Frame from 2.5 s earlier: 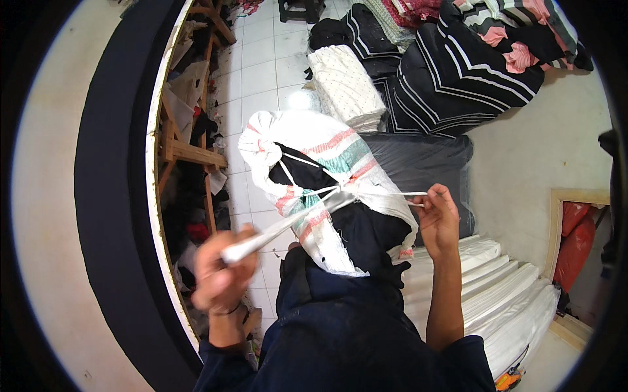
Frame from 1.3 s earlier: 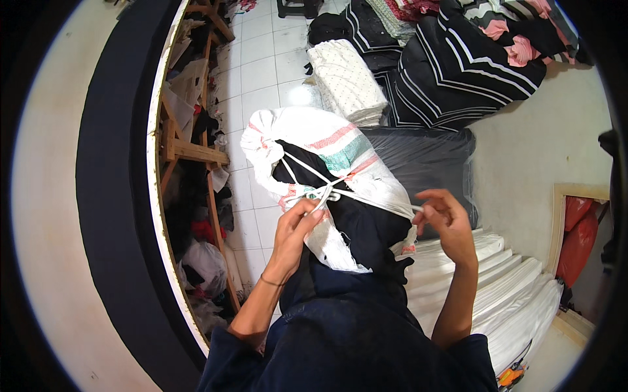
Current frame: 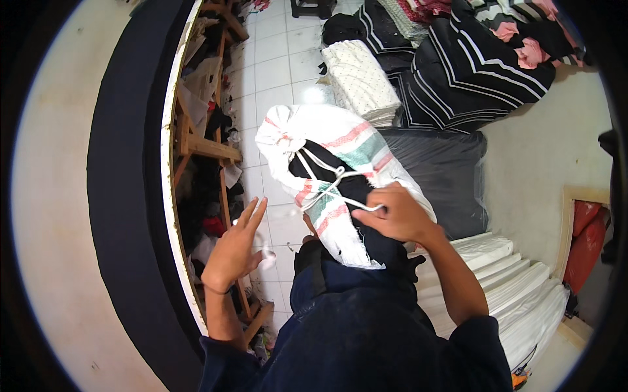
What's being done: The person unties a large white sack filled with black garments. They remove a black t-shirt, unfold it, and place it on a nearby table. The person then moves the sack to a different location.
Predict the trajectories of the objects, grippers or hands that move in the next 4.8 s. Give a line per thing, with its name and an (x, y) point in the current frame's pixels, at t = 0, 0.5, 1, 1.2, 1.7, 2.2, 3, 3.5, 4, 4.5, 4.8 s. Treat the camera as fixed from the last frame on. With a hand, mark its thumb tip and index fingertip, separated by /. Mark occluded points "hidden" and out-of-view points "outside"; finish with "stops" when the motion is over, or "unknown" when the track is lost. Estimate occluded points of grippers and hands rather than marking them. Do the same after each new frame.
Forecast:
white striped woven sack: (343, 176) (343, 176) (343, 176) (343, 176) (343, 176) (337, 170) (322, 165) (290, 166) (245, 163) (305, 165) (298, 164)
white cord: (334, 191) (347, 190) (188, 179) (179, 176) (382, 164) (341, 222) (384, 129) (347, 133) (287, 142) (378, 159) (376, 150)
left hand: (269, 260)/(263, 198) (340, 180)/(329, 175) (37, 242)/(37, 211) (77, 177)/(83, 178) (295, 196)/(289, 180) (285, 145)/(279, 143) (258, 140)/(258, 136) (274, 114)/(276, 120) (276, 42)/(279, 27) (298, 148)/(294, 142) (286, 139)/(288, 141)
right hand: (364, 219)/(384, 217) (560, 203)/(552, 215) (367, 184)/(367, 187) (296, 173)/(302, 162) (502, 195)/(492, 224) (409, 335)/(408, 326) (557, 207)/(542, 201) (569, 196)/(537, 212) (500, 341)/(474, 340) (543, 261)/(524, 264) (552, 227)/(531, 247)

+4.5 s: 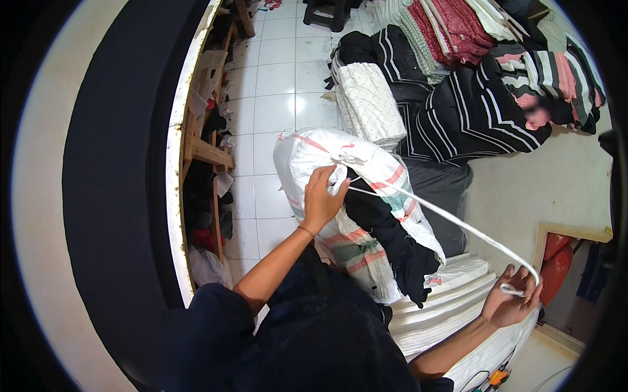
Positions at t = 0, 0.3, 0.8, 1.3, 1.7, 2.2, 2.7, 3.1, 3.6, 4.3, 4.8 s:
white striped woven sack: (355, 201) (357, 202) (376, 198) (376, 198) (366, 193) (358, 197) (355, 194) (353, 194) (348, 195) (357, 190) (357, 190)
white cord: (442, 214) (446, 209) (338, 163) (315, 320) (304, 231) (325, 206) (330, 215) (330, 230) (343, 217) (346, 225) (341, 217)
left hand: (340, 180)/(337, 172) (333, 170)/(332, 171) (65, 305)/(104, 301) (409, 280)/(404, 273) (331, 153)/(326, 141) (310, 183)/(322, 173) (319, 197)/(330, 190) (326, 198)/(331, 194) (339, 186)/(335, 170) (340, 255)/(351, 261) (334, 182)/(327, 185)
right hand: (540, 287)/(531, 289) (548, 269)/(536, 280) (544, 245)/(537, 241) (492, 236)/(467, 193) (329, 185)/(338, 179) (357, 175)/(350, 180) (336, 180)/(340, 176) (338, 180)/(341, 176) (357, 175)/(356, 175) (375, 231)/(371, 232) (373, 237)/(372, 238)

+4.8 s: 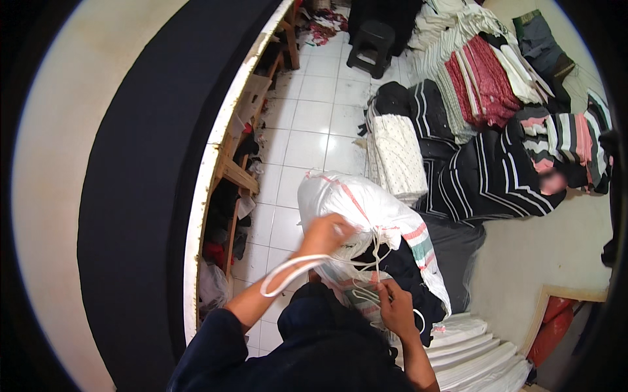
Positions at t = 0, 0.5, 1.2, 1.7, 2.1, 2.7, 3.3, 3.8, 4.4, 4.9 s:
white striped woven sack: (371, 233) (371, 233) (371, 233) (378, 247) (377, 246) (375, 241) (377, 244) (377, 251) (387, 257) (387, 257)
white cord: (353, 263) (388, 259) (418, 275) (402, 256) (369, 248) (385, 268) (375, 286) (368, 270) (387, 280) (423, 295)
left hand: (353, 230)/(346, 231) (395, 290)/(390, 295) (383, 245)/(381, 223) (376, 198)/(365, 209) (378, 228)/(373, 216) (363, 242)/(368, 233) (377, 246)/(372, 233) (359, 251)/(363, 241) (334, 256)/(326, 270) (333, 233)/(330, 220)
right hand: (379, 285)/(378, 286) (391, 287)/(395, 278) (505, 334)/(490, 344) (454, 300)/(474, 289) (381, 226)/(383, 220) (386, 281)/(388, 284) (369, 335)/(371, 332) (373, 253)/(375, 244) (388, 302)/(395, 300) (468, 377)/(467, 369)

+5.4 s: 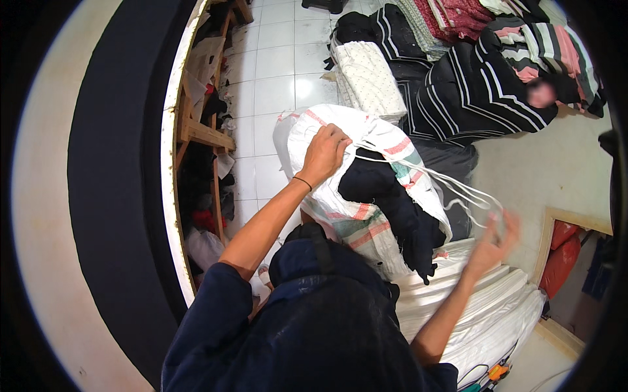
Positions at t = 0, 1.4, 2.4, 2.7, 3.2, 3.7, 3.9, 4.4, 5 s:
white cord: (432, 176) (358, 153) (356, 159) (353, 160) (353, 162) (354, 160) (351, 162) (333, 189) (209, 222)
left hand: (348, 143)/(345, 143) (355, 152)/(350, 149) (354, 154)/(350, 152) (347, 158)/(343, 155) (341, 156)/(340, 152) (351, 160)/(349, 154) (342, 162)/(341, 159) (324, 211)/(319, 224) unknown
right hand: (493, 214)/(504, 207) (360, 142)/(378, 131) (364, 153)/(370, 157) (365, 145)/(372, 144) (363, 150)/(370, 149) stops

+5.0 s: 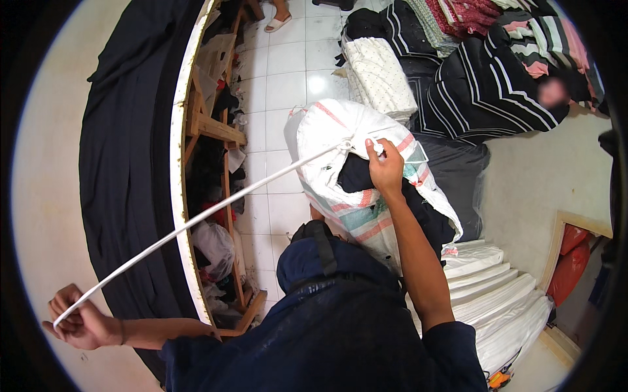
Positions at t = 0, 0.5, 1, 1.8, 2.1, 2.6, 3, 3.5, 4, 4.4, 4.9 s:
white striped woven sack: (365, 176) (365, 177) (369, 173) (370, 170) (367, 171) (381, 169) (384, 176) (370, 176) (373, 167) (360, 164) (359, 154)
white cord: (211, 211) (338, 160) (271, 184) (303, 219) (267, 233) hidden hidden hidden hidden hidden hidden
bundle of black t-shirts: (368, 181) (368, 181) (368, 181) (368, 181) (368, 181) (368, 181) (410, 205) (403, 202) (410, 200) (404, 204) (405, 206)
left hand: (47, 313)/(66, 326) (303, 158)/(291, 141) (175, 243)/(177, 238) (272, 249)/(275, 249) (240, 272)/(235, 269) (368, 202)/(371, 194) (361, 172)/(364, 147) (352, 215)/(336, 208) (326, 122)/(317, 116) (320, 158)/(317, 148) (343, 180)/(330, 174)
right hand: (367, 142)/(374, 145) (364, 150)/(372, 152) (367, 146)/(375, 147) (363, 155)/(367, 158) (362, 144)/(362, 143) (362, 247)/(364, 240) (401, 233)/(416, 217) (413, 226)/(428, 208) (364, 195)/(380, 167) (365, 192)/(377, 182) (396, 254)/(422, 236)

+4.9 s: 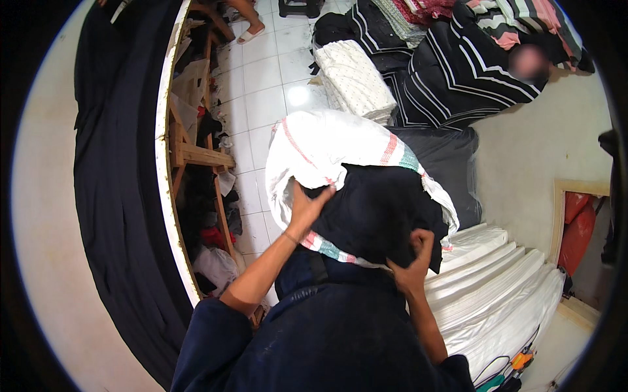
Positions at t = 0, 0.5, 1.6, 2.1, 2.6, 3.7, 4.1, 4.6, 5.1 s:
white striped woven sack: (339, 162) (334, 135) stops
bundle of black t-shirts: (378, 211) (386, 221) (326, 178) (320, 176) (295, 184) (384, 182) (385, 205) (395, 204) (407, 198)
left hand: (326, 190)/(315, 185) (372, 271)/(367, 235) (262, 172)/(261, 173) (293, 185)/(254, 169) (265, 210)/(245, 188) (281, 176)/(273, 157) (315, 217)/(306, 187) (336, 195)/(328, 181) (362, 220)/(371, 215)
right hand: (388, 256)/(412, 234) (441, 271)/(455, 241) (353, 267)/(347, 256) (291, 242)/(289, 229) (333, 174)/(340, 139) (496, 225)/(486, 201) (453, 239)/(436, 237) (461, 265)/(463, 268) (448, 193)/(446, 182)

